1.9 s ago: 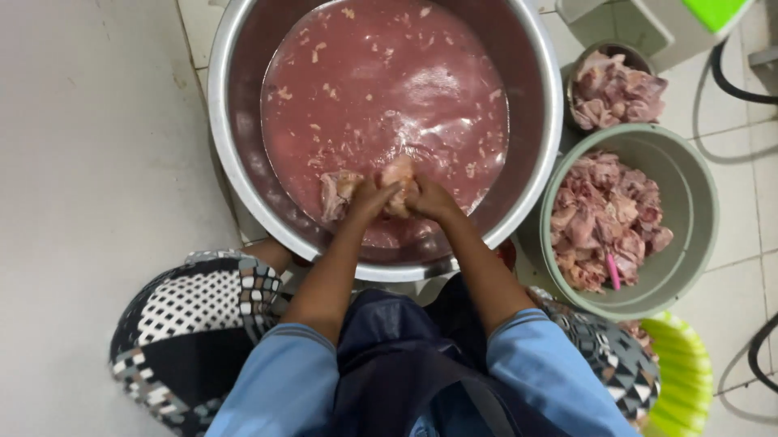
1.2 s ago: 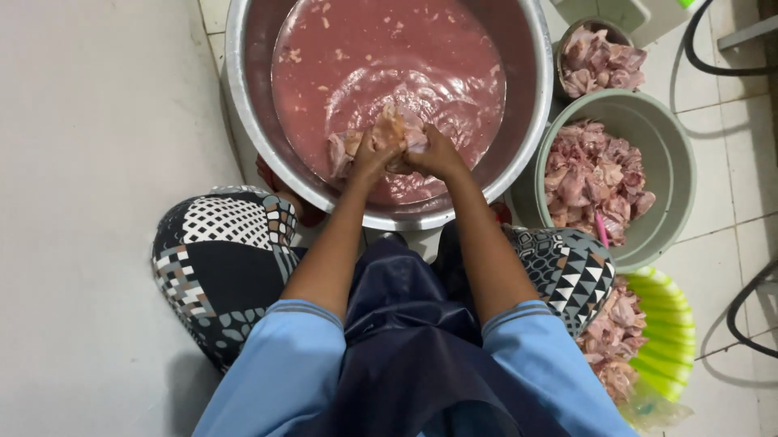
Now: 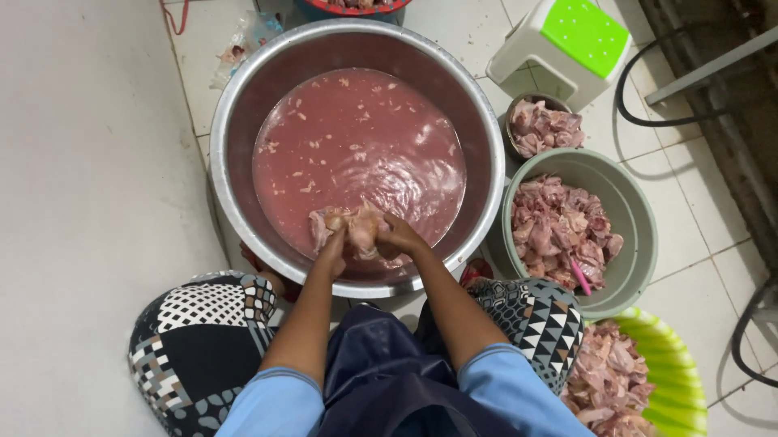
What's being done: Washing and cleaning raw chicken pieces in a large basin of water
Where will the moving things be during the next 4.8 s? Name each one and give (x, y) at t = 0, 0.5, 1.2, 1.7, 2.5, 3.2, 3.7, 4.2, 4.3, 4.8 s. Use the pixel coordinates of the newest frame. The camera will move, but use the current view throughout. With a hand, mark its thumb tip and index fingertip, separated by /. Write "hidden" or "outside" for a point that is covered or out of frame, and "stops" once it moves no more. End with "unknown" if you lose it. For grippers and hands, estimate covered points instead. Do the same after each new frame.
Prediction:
raw chicken piece with skin: (363, 228) (368, 211) (363, 206) (362, 201) (371, 205) (375, 209) (377, 214) (361, 216) (364, 214) (377, 198)
left hand: (349, 211)/(350, 223) (357, 213)/(348, 217) (350, 206)/(347, 212) (356, 211)/(347, 209) (374, 212)/(361, 206) (386, 221)/(366, 197) (376, 221)/(365, 208) (362, 224)/(353, 212) (367, 224)/(352, 206) (368, 202)/(339, 191)
right hand: (370, 231)/(376, 224) (385, 191)/(383, 175) (367, 183)/(376, 161) (359, 212)/(372, 182) (375, 193)/(387, 189) (387, 188)/(391, 190) (397, 188)/(391, 196) (398, 206)/(403, 209) (395, 203)/(401, 207) (389, 195)/(384, 188)

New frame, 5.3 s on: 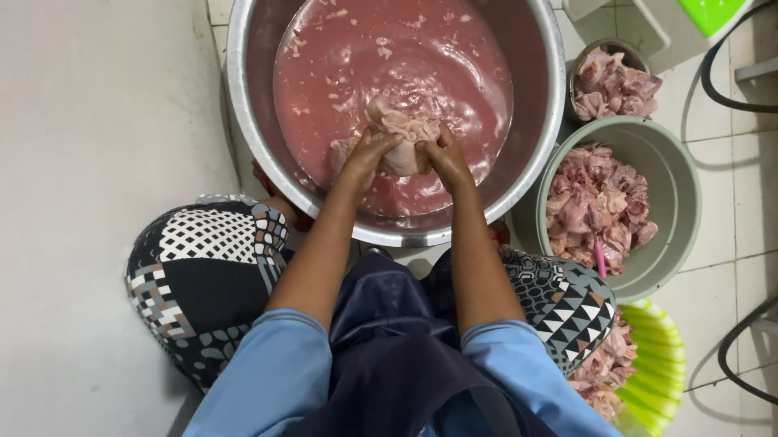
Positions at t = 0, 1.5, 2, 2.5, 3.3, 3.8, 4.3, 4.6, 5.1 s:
raw chicken piece with skin: (404, 137) (404, 159) (394, 149) (390, 146) (396, 155) (388, 150) (391, 149) (408, 161) (416, 153)
left hand: (401, 136)/(384, 122) (402, 150)/(386, 139) (372, 127)/(383, 129) (373, 127)/(370, 135) (395, 129)/(382, 127) (389, 132)/(387, 138) (385, 134)/(381, 138) (404, 146)/(399, 115) (418, 166)/(403, 124)
right hand: (419, 150)/(423, 130) (415, 140)/(415, 140) (433, 133)/(434, 143) (390, 170)/(399, 128) (401, 163)/(403, 139) (387, 173)/(393, 143) (387, 166)/(395, 148) (403, 150)/(408, 131) (415, 145)/(416, 138)

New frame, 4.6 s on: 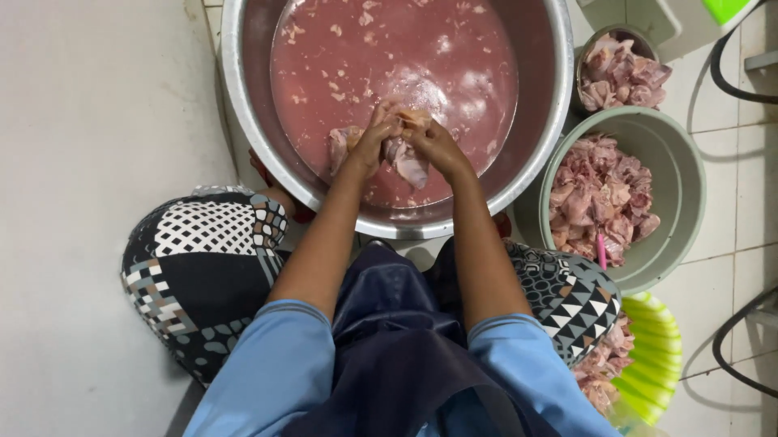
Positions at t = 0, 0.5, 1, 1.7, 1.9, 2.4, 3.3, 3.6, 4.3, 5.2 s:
raw chicken piece with skin: (407, 146) (416, 137) (409, 128) (389, 145) (387, 138) (393, 129) (350, 96) hidden hidden hidden
bunch of raw chicken pieces: (343, 147) (343, 147) (343, 147) (343, 147) (343, 147) (343, 147) (343, 147) (343, 147) (371, 133) (369, 130)
left hand: (404, 129)/(398, 96) (417, 151)/(402, 106) (404, 145)/(392, 107) (398, 129)/(373, 120) (390, 121)/(381, 114) (401, 125)/(395, 107) (344, 110)/(313, 101) (348, 152)/(317, 156) (362, 150)/(347, 155) (361, 143)/(355, 155)
right hand: (403, 134)/(408, 114) (415, 128)/(416, 122) (402, 135)/(417, 118) (433, 126)/(433, 132) (415, 145)/(424, 141) (401, 131)/(410, 110) (457, 109)/(468, 108) (431, 161)/(450, 160) (379, 147)/(391, 121) (371, 135)/(386, 120)

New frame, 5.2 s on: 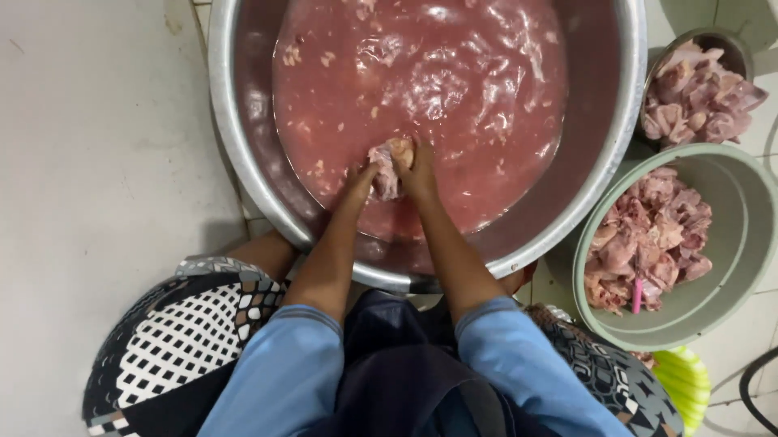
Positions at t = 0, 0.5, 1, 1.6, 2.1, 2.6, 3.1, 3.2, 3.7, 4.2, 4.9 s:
bunch of raw chicken pieces: (390, 166) (394, 176) (398, 203) (386, 209) (382, 176) (379, 170) (381, 184) (383, 184) (386, 169) (393, 167) (383, 198)
left hand: (381, 159)/(374, 169) (385, 164)/(385, 171) (386, 178)/(395, 186) (402, 201)/(362, 180) (388, 179)/(366, 162) (384, 173)/(369, 162) (391, 183)/(372, 170) (386, 181)/(370, 172) (391, 176)/(376, 161) (399, 179)/(383, 159) (384, 174)/(377, 180)
right hand: (394, 154)/(413, 133) (394, 181)/(405, 173) (409, 187)/(418, 181) (390, 201)/(405, 187) (384, 179)/(396, 172) (385, 174)/(394, 164) (389, 181)/(396, 183) (391, 179)/(397, 181) (392, 180)/(401, 175) (400, 184)/(433, 153) (388, 171)/(398, 154)

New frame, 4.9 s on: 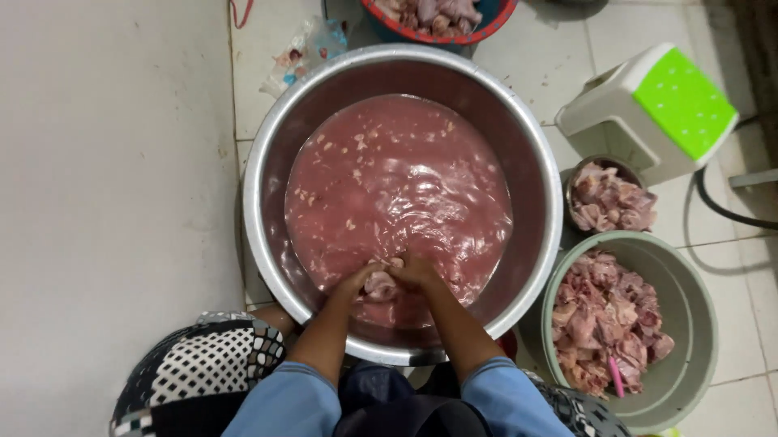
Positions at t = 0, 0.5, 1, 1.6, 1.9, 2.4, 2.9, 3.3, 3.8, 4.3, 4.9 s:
bunch of raw chicken pieces: (381, 282) (393, 311) (396, 294) (388, 278) (387, 277) (405, 283) (396, 299) (391, 316) (398, 324) stops
left hand: (380, 267)/(374, 277) (372, 271)/(377, 286) (399, 280)/(369, 265) (405, 277)/(361, 268) (405, 279)/(370, 267) (395, 262)/(377, 247) (400, 279)/(396, 278) (400, 296)/(390, 296) (405, 302)/(403, 308) (402, 305)/(399, 304) (398, 291)/(402, 292)
right hand: (383, 271)/(390, 258) (406, 293)/(408, 296) (393, 316)/(417, 286) (397, 297)/(408, 276) (400, 298)/(409, 277) (423, 301)/(427, 279) (402, 295)/(414, 280) (393, 307)/(408, 293) (405, 314)/(419, 304) (410, 323)/(419, 314) (400, 343)/(415, 321)

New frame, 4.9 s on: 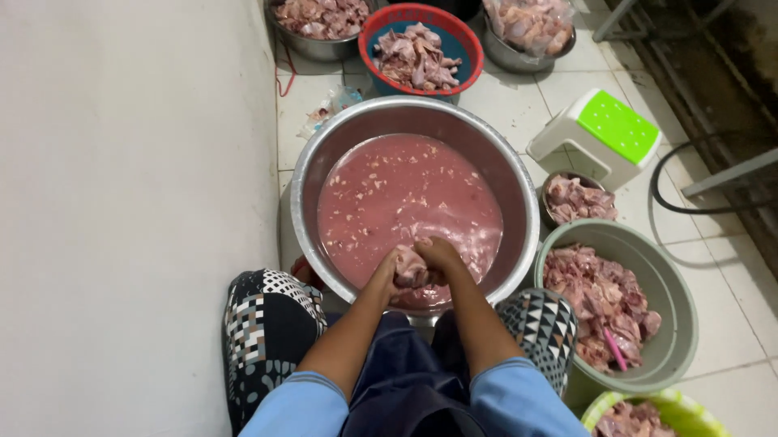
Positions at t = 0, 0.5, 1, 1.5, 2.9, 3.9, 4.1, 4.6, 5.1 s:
bunch of raw chicken pieces: (411, 267) (402, 236) (385, 225) (386, 223) (385, 208) (425, 197) (420, 203) (418, 211) (411, 215)
left hand: (405, 251)/(409, 259) (419, 241)/(382, 227) (397, 227)/(351, 225) (398, 227)/(371, 224) (395, 213)/(376, 207) (430, 209)/(398, 173) (429, 203)/(409, 185) (397, 188)/(401, 201) (393, 205)/(412, 214)
right hand: (407, 253)/(418, 252) (411, 229)/(422, 231) (393, 247)/(406, 220) (394, 244)/(402, 220) (390, 237)/(412, 193) (444, 207)/(444, 213) (421, 207)/(427, 199) (426, 218)/(434, 195) (416, 232)/(420, 191)

